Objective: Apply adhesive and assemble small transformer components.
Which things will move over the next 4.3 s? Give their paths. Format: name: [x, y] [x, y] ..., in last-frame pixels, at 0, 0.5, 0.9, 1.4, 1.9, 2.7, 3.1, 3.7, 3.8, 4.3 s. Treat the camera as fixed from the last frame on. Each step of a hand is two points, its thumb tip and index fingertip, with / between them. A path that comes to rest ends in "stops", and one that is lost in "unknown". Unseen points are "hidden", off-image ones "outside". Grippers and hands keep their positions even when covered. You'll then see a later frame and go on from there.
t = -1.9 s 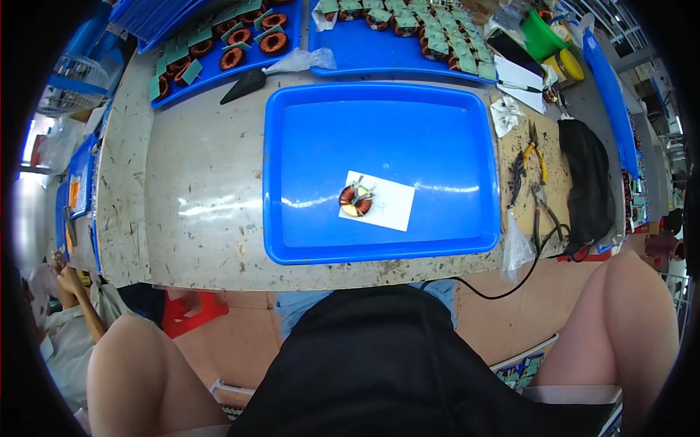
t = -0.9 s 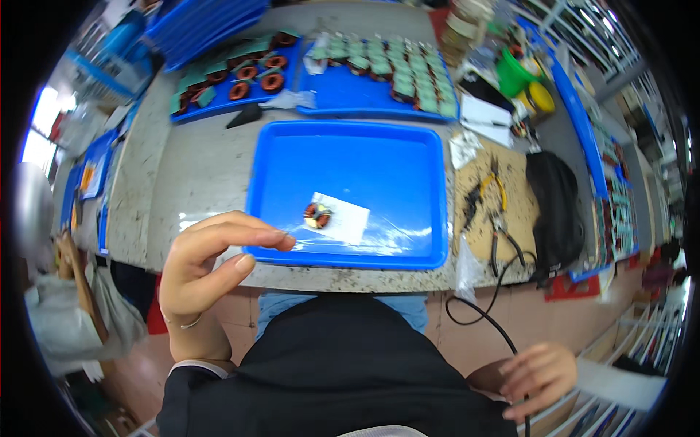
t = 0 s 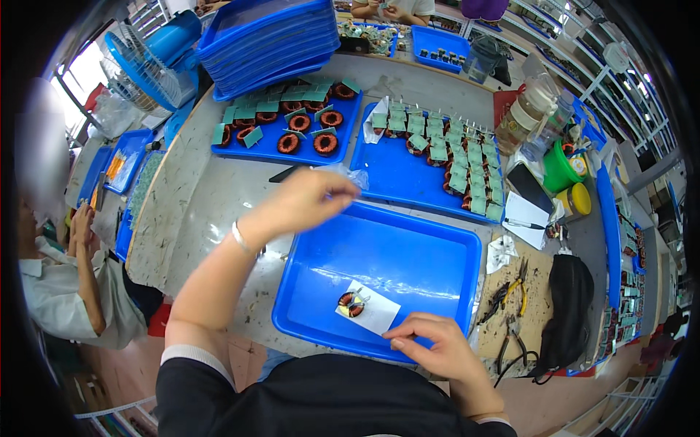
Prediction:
copper toroidal coil with green base plate: [417, 144] [417, 144] [417, 144] [417, 144] [417, 144] [413, 140] [436, 254] [386, 343] [384, 346] [392, 343]
left hand: [347, 202]/[353, 193] [416, 145]/[419, 126] [412, 190]/[417, 168] [351, 247]/[359, 227] [357, 306]/[363, 287] [421, 152]/[402, 133] [434, 266]/[449, 241] [365, 348]/[392, 339] [360, 352]/[392, 337] [373, 356]/[399, 344]
right hand: [398, 344]/[393, 338] [499, 361]/[496, 354] [531, 358]/[527, 354] [562, 334]/[559, 328] [508, 311]/[512, 309] [531, 340]/[527, 339] [518, 330]/[520, 307] [395, 349]/[387, 308] [390, 350]/[385, 308] [395, 354]/[399, 312]

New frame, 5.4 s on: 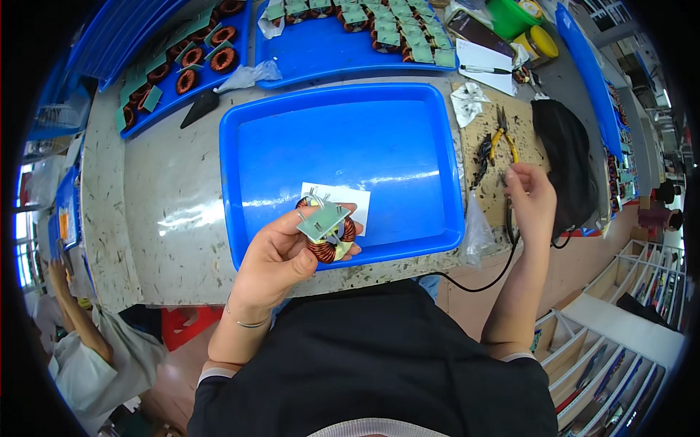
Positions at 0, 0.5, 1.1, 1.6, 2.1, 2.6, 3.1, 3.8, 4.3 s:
copper toroidal coil with green base plate: [329, 233] [349, 235] [388, 317] [392, 321] [388, 339] [395, 344] [396, 330] [265, 268] [275, 269]
black adhesive piping bag with clear plastic tail: [482, 158] [508, 169] [423, 188] [432, 211] [440, 207] [477, 205] [478, 198] [448, 199] [427, 246]
left hand: [310, 256]/[335, 200] [327, 259]/[346, 211] [393, 326]/[405, 266] [391, 333]/[390, 287] [387, 351]/[385, 305] [384, 350]/[387, 304] [390, 330]/[390, 291] [285, 249]/[341, 206] [300, 262]/[337, 203]
right hand: [509, 172]/[513, 166] [509, 167]/[509, 166] [420, 225]/[412, 181] [416, 228]/[401, 236] [429, 228]/[424, 245] [451, 226]/[433, 228] [458, 211]/[439, 207] [454, 213]/[439, 190] [432, 261]/[436, 228]

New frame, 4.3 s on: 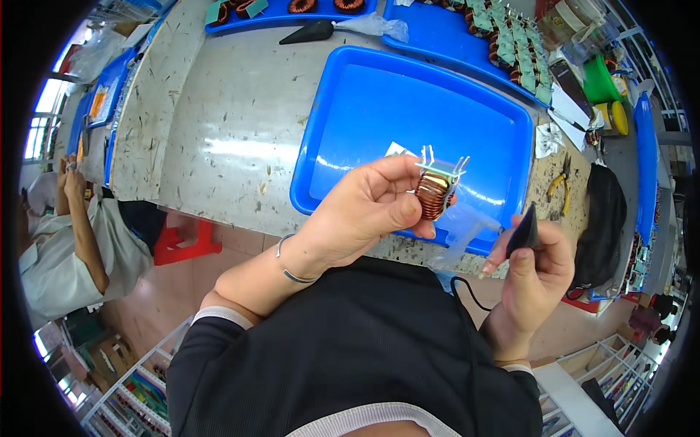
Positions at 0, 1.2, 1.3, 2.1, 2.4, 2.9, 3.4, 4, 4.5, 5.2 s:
copper toroidal coil with green base plate: [435, 191] [432, 216] [432, 216] [429, 218] [429, 217] [427, 216] [429, 214] [432, 218] [424, 216] [426, 208]
black adhesive piping bag with clear plastic tail: [524, 235] [483, 247] [482, 247] [478, 247] [479, 246] [482, 243] [480, 241] [484, 245] [472, 243] [497, 252]
left hand: [420, 204]/[445, 170] [432, 255]/[413, 196] [432, 256]/[413, 196] [421, 256]/[407, 198] [421, 256]/[408, 197] [424, 262]/[408, 200] [425, 251]/[405, 199] [427, 255]/[402, 201] [421, 255]/[401, 198] [425, 241]/[413, 198]
right hand: [519, 250]/[523, 226] [485, 261]/[497, 245] [485, 260]/[496, 245] [479, 257]/[491, 244] [482, 256]/[494, 244] [485, 254]/[495, 244] [484, 256]/[492, 244] [486, 257]/[496, 247] [478, 260]/[484, 248] [503, 268]/[505, 253]

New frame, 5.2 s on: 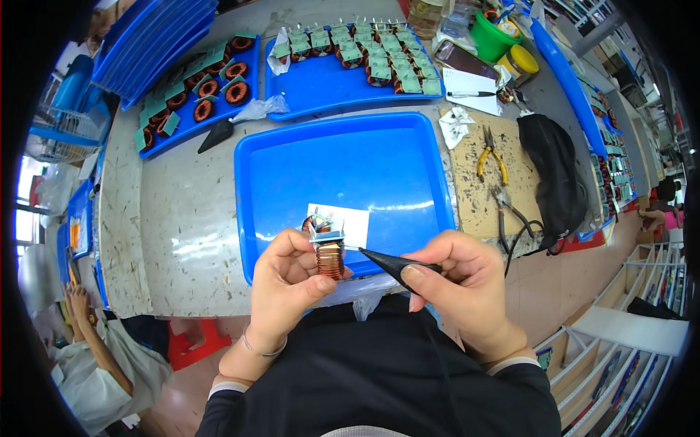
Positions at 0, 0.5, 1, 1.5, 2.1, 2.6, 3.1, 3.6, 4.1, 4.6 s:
copper toroidal coil with green base plate: [329, 255] [323, 254] [348, 298] [255, 236] [154, 245] [163, 234] [167, 233] [239, 245] [322, 263] [323, 269]
black adhesive piping bag with clear plastic tail: [398, 267] [411, 238] [357, 219] [223, 197] [149, 206] [160, 193] [162, 190] [218, 177] [325, 192] [472, 240]
smartphone: [466, 61] [466, 61] [466, 61] [466, 61] [452, 55] [454, 55] [457, 55] [458, 65] stops
left hand: [337, 282]/[318, 251] [312, 279]/[333, 235] [331, 342]/[347, 270] [232, 267]/[265, 184] [127, 275]/[161, 196] [137, 257]/[167, 189] [136, 257]/[173, 188] [216, 212]/[258, 179] [303, 305]/[320, 221] [308, 294]/[323, 237]
right hand: [410, 277]/[408, 264] [428, 250]/[418, 237] [368, 245]/[362, 213] [440, 114]/[442, 101] [452, 70]/[470, 44] [451, 70]/[460, 40] [452, 69]/[462, 38] [366, 196]/[349, 161] [358, 215]/[352, 199] [476, 261]/[475, 250]

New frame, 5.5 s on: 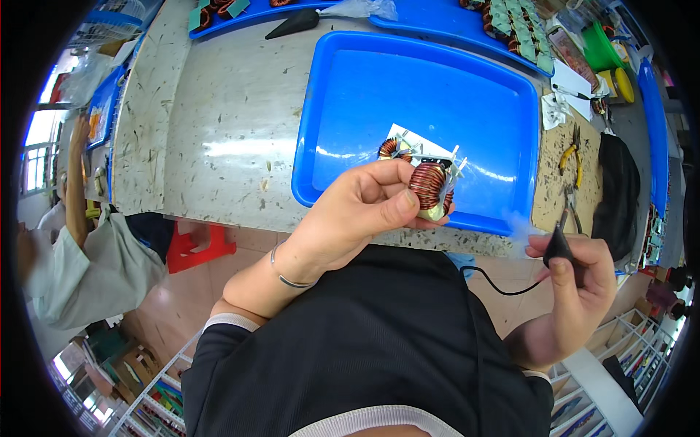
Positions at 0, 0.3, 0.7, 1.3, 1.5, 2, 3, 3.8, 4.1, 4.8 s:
copper toroidal coil with green base plate: [432, 188] [428, 195] [421, 196] [424, 200] [423, 201] [424, 207] [424, 204] stops
black adhesive piping bag with clear plastic tail: [558, 248] [505, 228] [480, 228] [477, 231] [477, 232] [478, 228] [480, 228] [476, 229] [471, 230] [465, 228]
left hand: [417, 205]/[434, 175] [414, 215]/[428, 176] [417, 231]/[404, 184] [423, 240]/[410, 188] [420, 241]/[405, 190] [410, 238]/[421, 178] [413, 231]/[424, 182] [415, 229]/[415, 184] [416, 236]/[406, 188] [417, 237]/[404, 187]
right hand: [552, 253]/[559, 248] [504, 240]/[509, 233] [478, 242]/[486, 226] [471, 242]/[485, 223] [473, 246]/[486, 224] [477, 242]/[484, 227] [478, 243]/[485, 225] [473, 246]/[488, 228] [479, 248]/[486, 231] [468, 246]/[481, 232]

